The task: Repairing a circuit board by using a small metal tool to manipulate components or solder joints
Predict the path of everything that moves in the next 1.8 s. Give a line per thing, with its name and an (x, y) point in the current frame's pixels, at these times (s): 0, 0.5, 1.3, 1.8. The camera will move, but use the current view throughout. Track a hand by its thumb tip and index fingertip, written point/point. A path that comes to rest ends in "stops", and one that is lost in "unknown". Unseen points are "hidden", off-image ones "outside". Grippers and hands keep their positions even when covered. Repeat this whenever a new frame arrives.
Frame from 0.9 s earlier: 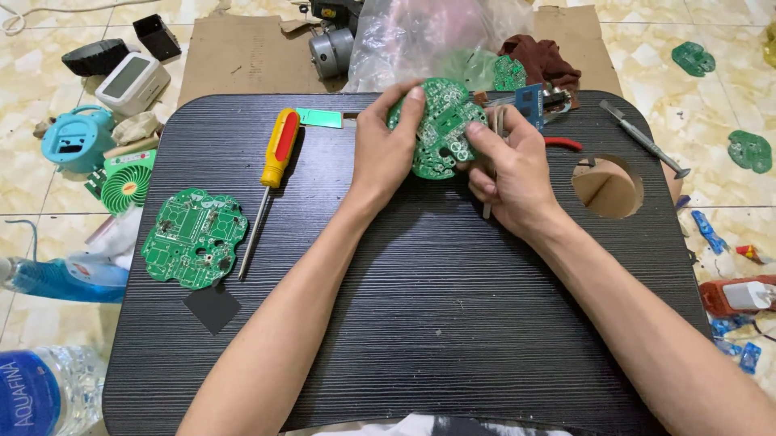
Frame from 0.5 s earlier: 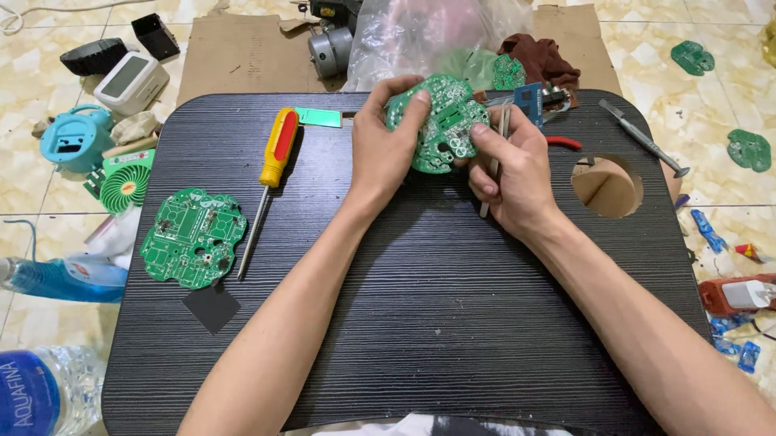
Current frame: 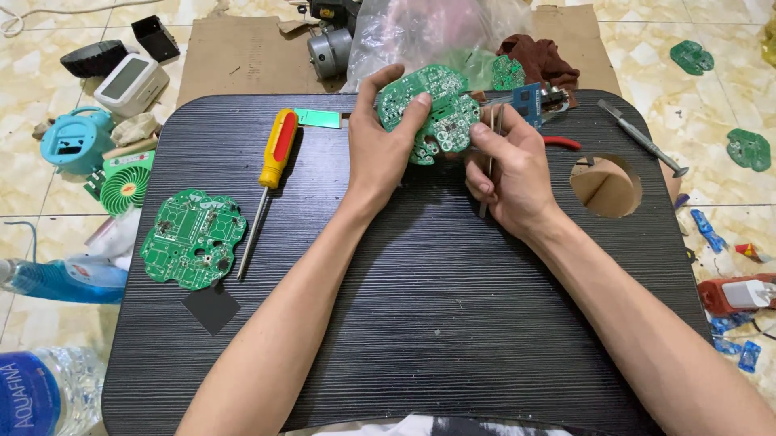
green circuit board: (428, 114) (429, 107) (415, 97) (411, 97)
metal tweezers: (489, 161) (491, 163) (468, 158) (495, 156)
left hand: (424, 97)/(404, 70) (448, 98)/(432, 110) (420, 81)/(413, 86) (414, 83)/(413, 90)
right hand: (471, 125)/(488, 131) (472, 123)/(474, 122) (475, 114)/(464, 117) (500, 101)/(466, 113)

